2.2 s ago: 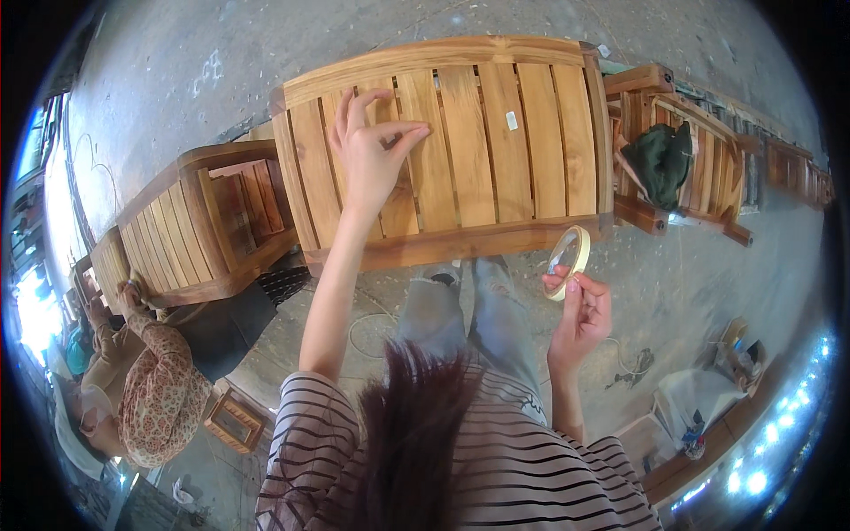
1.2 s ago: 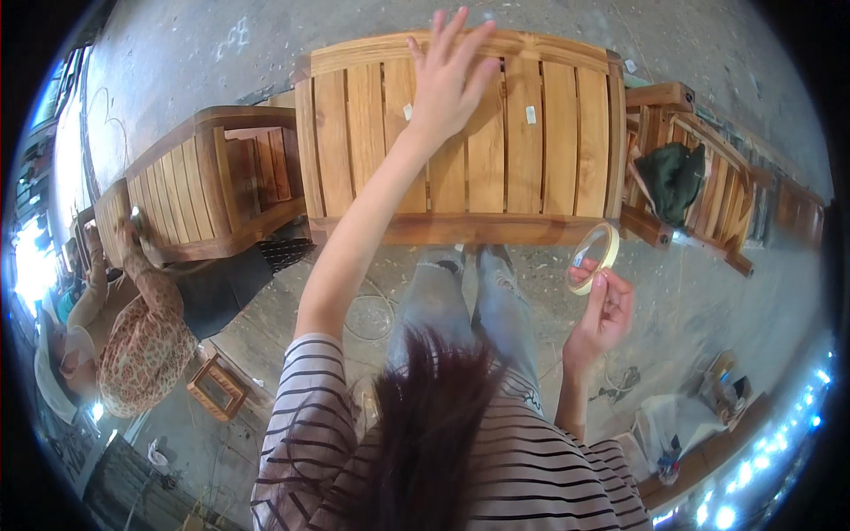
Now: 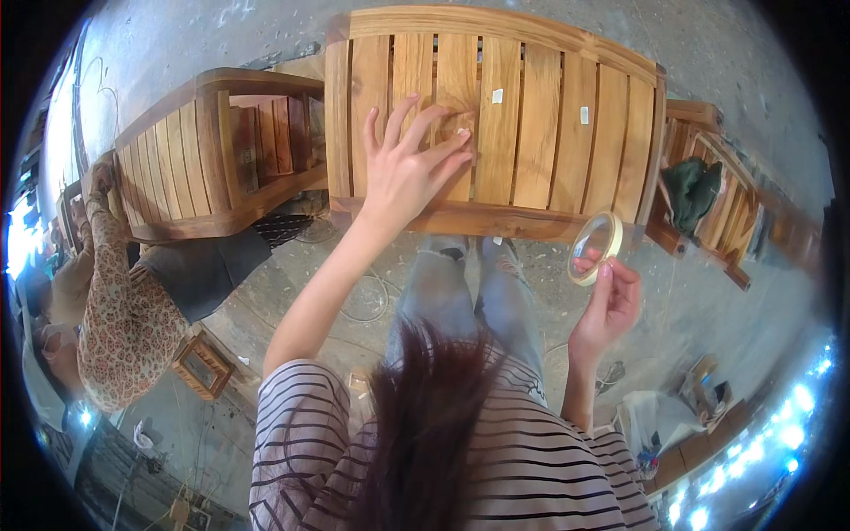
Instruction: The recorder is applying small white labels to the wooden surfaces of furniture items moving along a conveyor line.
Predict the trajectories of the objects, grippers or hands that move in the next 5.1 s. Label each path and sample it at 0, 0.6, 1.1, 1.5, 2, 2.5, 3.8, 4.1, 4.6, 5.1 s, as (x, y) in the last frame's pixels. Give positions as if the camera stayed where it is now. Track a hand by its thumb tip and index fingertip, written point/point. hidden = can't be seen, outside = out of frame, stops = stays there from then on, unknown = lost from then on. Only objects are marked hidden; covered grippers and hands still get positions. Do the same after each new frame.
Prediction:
roll of masking tape: (595, 248) (596, 251) (593, 242) (587, 235) (598, 252) (597, 308) (545, 278) (540, 262) (524, 253) (533, 257)
small white tape label: (464, 133) (451, 120) (444, 124) stops
left hand: (460, 156)/(460, 136) (437, 134)/(438, 123) (439, 159)/(440, 135) (447, 117)/(441, 87) (505, 126)/(502, 68) (493, 224)/(514, 202) (549, 195)/(553, 192) (535, 262)/(541, 250) (513, 199)/(510, 189) (512, 185)/(511, 180)
right hand: (605, 268)/(606, 262) (607, 270)/(608, 262) (605, 260)/(605, 253) (599, 254)/(598, 247) (615, 274)/(621, 262) (606, 321)/(610, 308) (551, 284)/(555, 273) (540, 266)/(552, 248) (523, 259)/(533, 239) (532, 264)/(542, 244)

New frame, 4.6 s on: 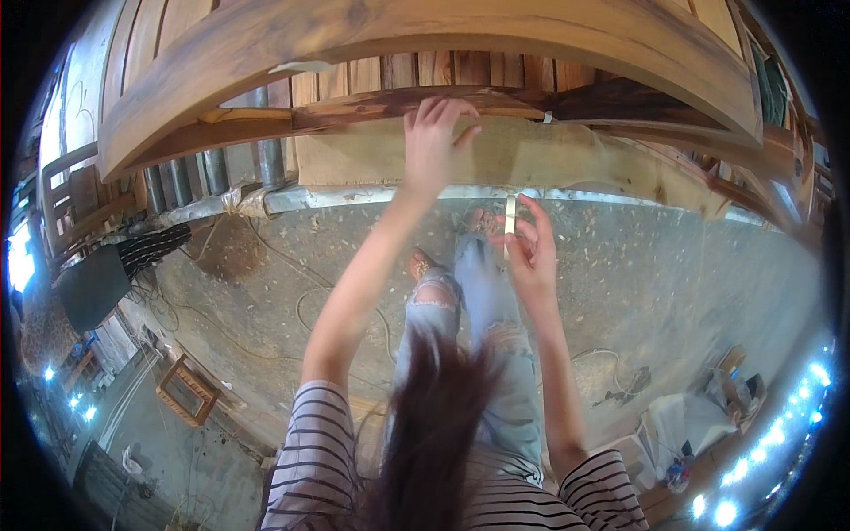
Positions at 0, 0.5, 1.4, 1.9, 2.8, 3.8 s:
roll of masking tape: (510, 226) (527, 231) (527, 237) (527, 246) (565, 244) (575, 272)
small white tape label: (547, 117) (547, 117) (547, 117) (546, 118) hidden (474, 91)
left hand: (479, 134)/(470, 117) (475, 116)/(470, 103) (514, 244)/(517, 210) (542, 126)/(533, 133) (458, 92)/(421, 61) (455, 151)/(442, 140)
right hand: (508, 236)/(523, 198) (526, 243)/(541, 207) (525, 256)/(532, 220) (525, 258)/(540, 219) (566, 257)/(583, 215) (574, 283)/(593, 237)

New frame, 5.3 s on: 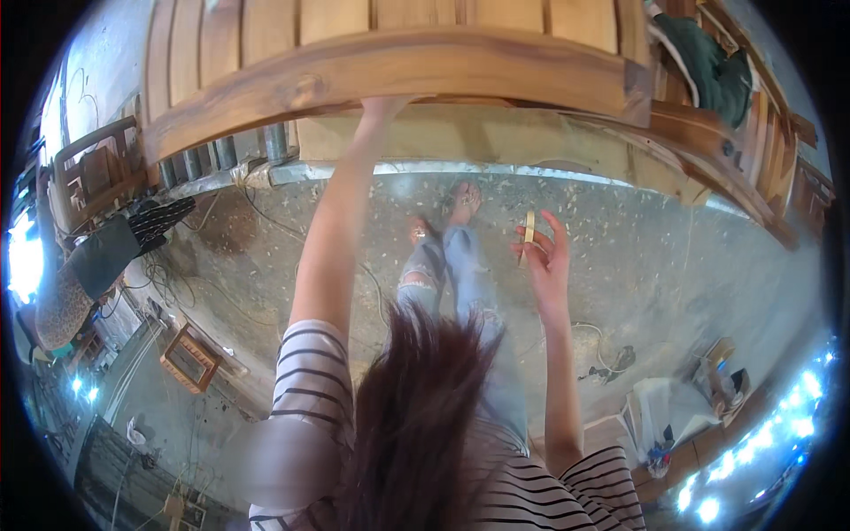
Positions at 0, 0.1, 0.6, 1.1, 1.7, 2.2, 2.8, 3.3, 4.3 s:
roll of masking tape: (527, 235) (527, 231) (479, 225) (503, 238) (520, 244) (538, 260) (526, 257) (535, 258) (757, 102)
small white tape label: outside outside outside outside (443, 172) hidden hidden hidden hidden
left hand: (430, 87)/(411, 59) (426, 87)/(405, 61) (456, 136)/(450, 94) (356, 151)/(353, 122) (409, 142)/(405, 133) (426, 92)/(407, 81) (417, 91)/(394, 80) (434, 91)/(395, 73) outside
right hand: (529, 244)/(543, 212) (524, 238)/(537, 209) (477, 224)/(475, 211) (501, 242)/(497, 237) (521, 248)/(517, 241) (542, 261)/(539, 254) (531, 264)/(527, 257) (543, 271)/(539, 264) (739, 169)/(757, 150)

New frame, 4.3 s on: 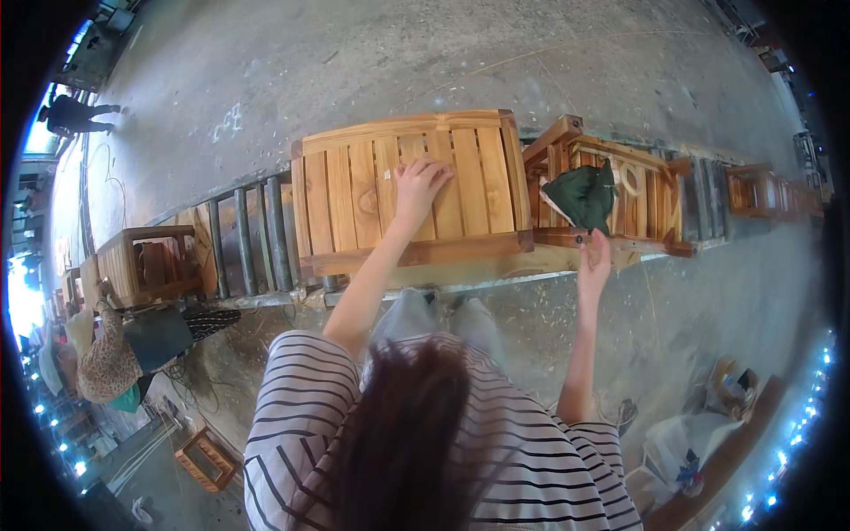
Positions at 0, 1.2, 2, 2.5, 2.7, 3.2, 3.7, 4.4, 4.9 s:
roll of masking tape: (628, 181) (628, 181) (628, 181) (628, 181) (628, 181) (628, 181) (614, 175) (643, 200) (595, 152)
dark green cloth: (583, 195) (583, 195) (583, 195) (583, 195) (583, 195) (583, 195) (559, 197) (555, 178) (449, 301)
left hand: (449, 175)/(444, 171) (434, 251)/(433, 250) (447, 268)/(439, 242) (447, 260)/(442, 254) (467, 283)/(463, 279) (523, 307)/(528, 303) (598, 221)/(595, 180) (559, 197)/(553, 171) (422, 302)/(418, 298)
right hand: (584, 244)/(596, 229) (504, 211)/(528, 188) (510, 207)/(526, 185) (506, 207)/(525, 185) (511, 211)/(533, 190) (637, 207)/(640, 201) (616, 190)/(623, 168) (640, 202)/(641, 189) (589, 149)/(587, 136)

